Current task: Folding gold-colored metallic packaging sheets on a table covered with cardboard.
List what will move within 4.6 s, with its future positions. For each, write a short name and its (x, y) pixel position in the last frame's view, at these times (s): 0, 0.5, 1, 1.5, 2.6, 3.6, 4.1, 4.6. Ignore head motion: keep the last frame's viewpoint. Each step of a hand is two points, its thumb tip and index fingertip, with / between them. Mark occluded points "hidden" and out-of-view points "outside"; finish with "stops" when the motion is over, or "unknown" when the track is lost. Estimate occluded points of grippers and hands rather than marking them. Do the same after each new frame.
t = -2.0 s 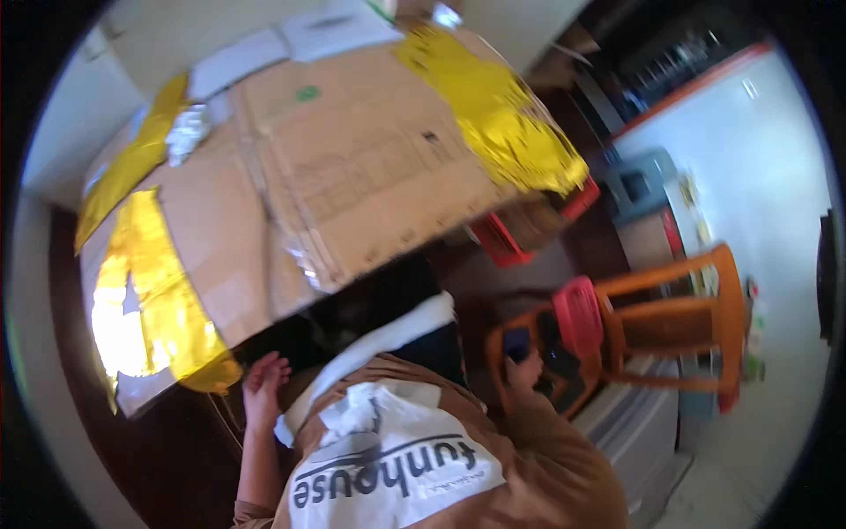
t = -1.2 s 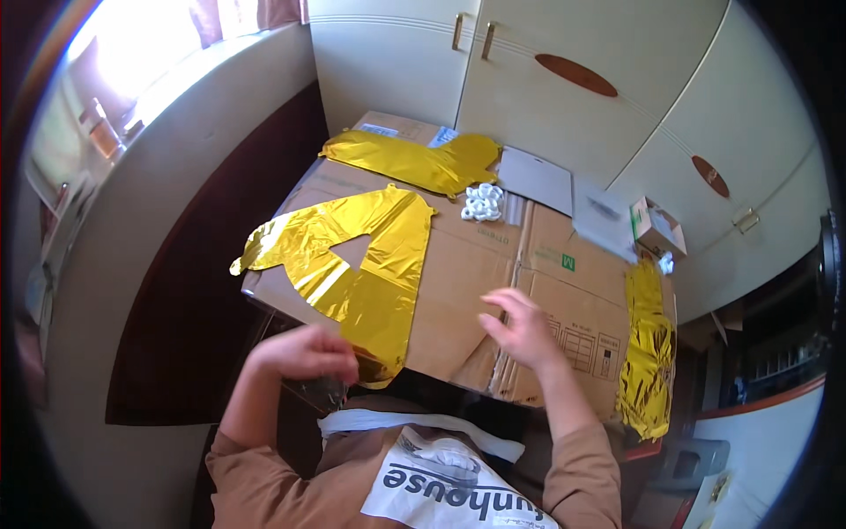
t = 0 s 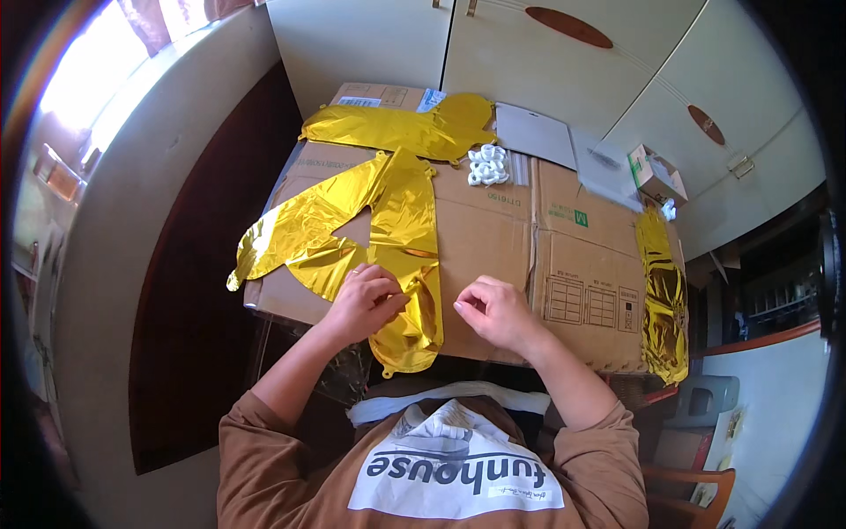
gold foil letter A balloon: (390, 245) (301, 179) (212, 177) (262, 134) (315, 145) (537, 285) (542, 285) (549, 288)
left hand: (400, 301)/(396, 295) (237, 195)/(254, 178) (129, 196)/(141, 179) (261, 178)/(272, 167) (264, 258)/(259, 241) (493, 264)/(504, 236) (489, 301)/(505, 251) (523, 265)/(529, 239)
right hand: (459, 304)/(463, 304) (407, 290)/(410, 254) (391, 255)/(397, 208) (395, 209)/(407, 183) (334, 116)/(335, 127) (586, 300)/(593, 268) (586, 322)/(593, 277) (636, 251)/(641, 244)

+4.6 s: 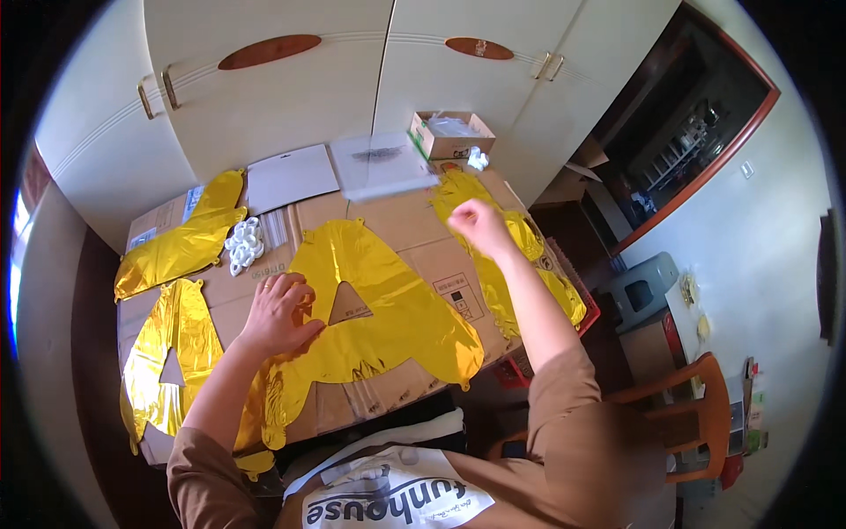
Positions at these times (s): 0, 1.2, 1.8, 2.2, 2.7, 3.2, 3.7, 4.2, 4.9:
gold foil letter A balloon: (364, 324) (319, 346) stops
gold foil letter B balloon: (518, 251) (492, 207) (699, 356) (538, 272) (344, 318) (344, 298) (327, 294) stops
left hand: (318, 322)/(310, 294) (464, 226)/(456, 206) (464, 223)/(458, 202) (358, 237)/(357, 224) (305, 323)/(303, 300) (309, 325)/(304, 301) (221, 259)/(212, 243) (236, 237)/(231, 229) (236, 213)/(232, 214)
right hand: (447, 229)/(454, 217) (521, 192)/(517, 190) (746, 358)/(745, 346) (535, 222)/(530, 219) (326, 240)/(335, 240) (355, 270)/(353, 244) (357, 253)/(358, 231) (286, 239)/(286, 229) (269, 231)/(272, 227)

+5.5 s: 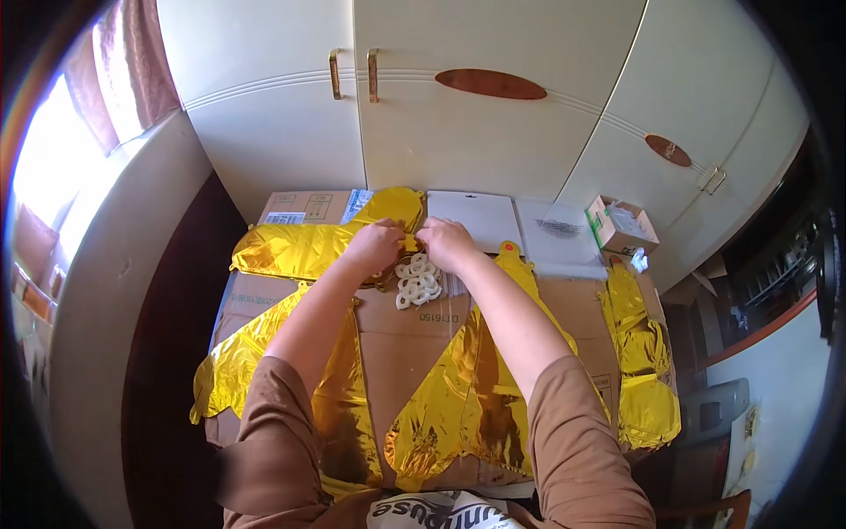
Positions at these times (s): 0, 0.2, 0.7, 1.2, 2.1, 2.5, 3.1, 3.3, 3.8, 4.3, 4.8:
gold foil letter L balloon: (328, 247) (330, 243) (323, 245) (322, 242) (91, 186) (282, 185) (608, 365) (547, 460) (533, 364) (517, 367) (513, 373)
left hand: (395, 242)/(399, 240) (402, 251)/(401, 246) (394, 229)/(387, 230) (380, 213)/(372, 216) unknown
right hand: (429, 242)/(421, 240) (428, 243)/(418, 238) (422, 239)/(415, 225) (384, 245)/(387, 235) (371, 246)/(377, 209) (277, 189)/(326, 39) (721, 295)/(732, 272) (642, 507)/(645, 512) (576, 467)/(576, 462) (543, 457)/(542, 450) (541, 452)/(541, 446)

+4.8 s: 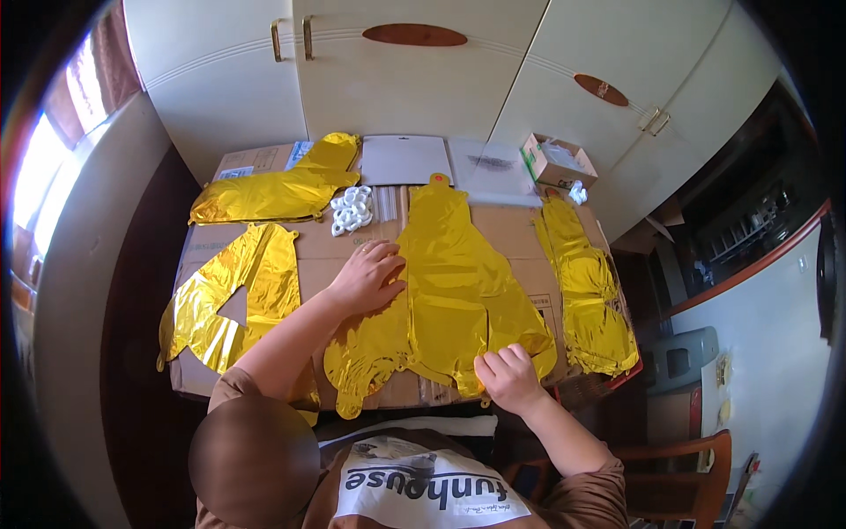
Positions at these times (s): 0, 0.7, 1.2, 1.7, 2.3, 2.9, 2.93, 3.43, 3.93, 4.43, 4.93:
left hand: (401, 284)/(401, 262) (399, 288)/(398, 266) (415, 311)/(421, 281) (409, 310)/(417, 281) (413, 310)/(421, 279) (405, 308)/(407, 282) (405, 309)/(406, 283) (418, 298)/(416, 262) (416, 289)/(412, 259) stops
right hand: (484, 371)/(483, 364) (480, 372)/(478, 365) (468, 402)/(468, 375) (507, 393)/(496, 402) (507, 375)/(504, 383) (515, 374)/(513, 383) (515, 374)/(514, 383) (521, 369)/(516, 379) (520, 371)/(517, 378) stops

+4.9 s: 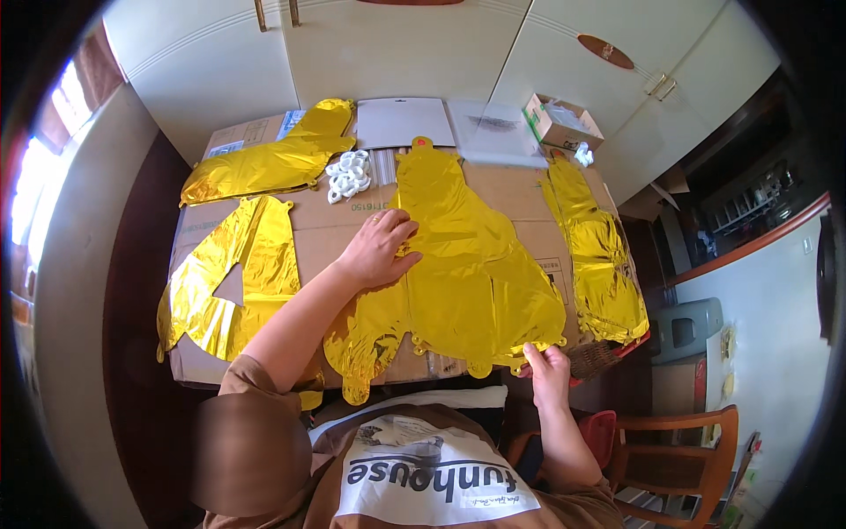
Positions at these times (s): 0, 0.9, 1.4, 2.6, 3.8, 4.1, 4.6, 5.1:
gold foil letter L balloon: (449, 258) (456, 269) (455, 274) (448, 276) (450, 275) (447, 264) stops
left hand: (416, 256)/(414, 227) (432, 273)/(437, 243) (432, 289)/(435, 258) (431, 293)/(438, 260) (436, 273)/(444, 250) (466, 311)/(484, 295) stops
right hand: (527, 343)/(524, 348) (525, 348)/(522, 351) (530, 347)/(529, 350) (444, 375)/(451, 359) (472, 341)/(479, 309) (471, 343)/(477, 307) (475, 355)/(480, 321) (479, 346)/(482, 319)

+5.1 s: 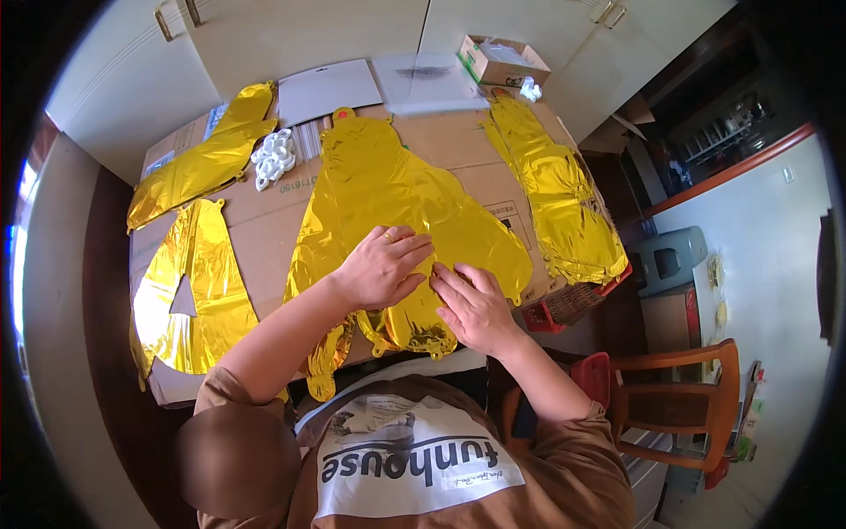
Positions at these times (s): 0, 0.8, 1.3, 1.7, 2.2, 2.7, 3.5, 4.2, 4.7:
left hand: (418, 279)/(431, 248) (422, 283)/(435, 258) (422, 286)/(434, 258) (422, 285)/(435, 257) (400, 258)/(411, 233) (348, 238)/(345, 214) (346, 239)/(340, 210) (353, 243)/(349, 217) (370, 236)/(366, 209)
right hand: (439, 310)/(436, 280) (439, 312)/(435, 278) (447, 351)/(443, 317) (454, 355)/(446, 327) (453, 338)/(446, 328) (455, 337)/(448, 325) (452, 332)/(445, 322) (455, 338)/(449, 327) (457, 339)/(449, 329)

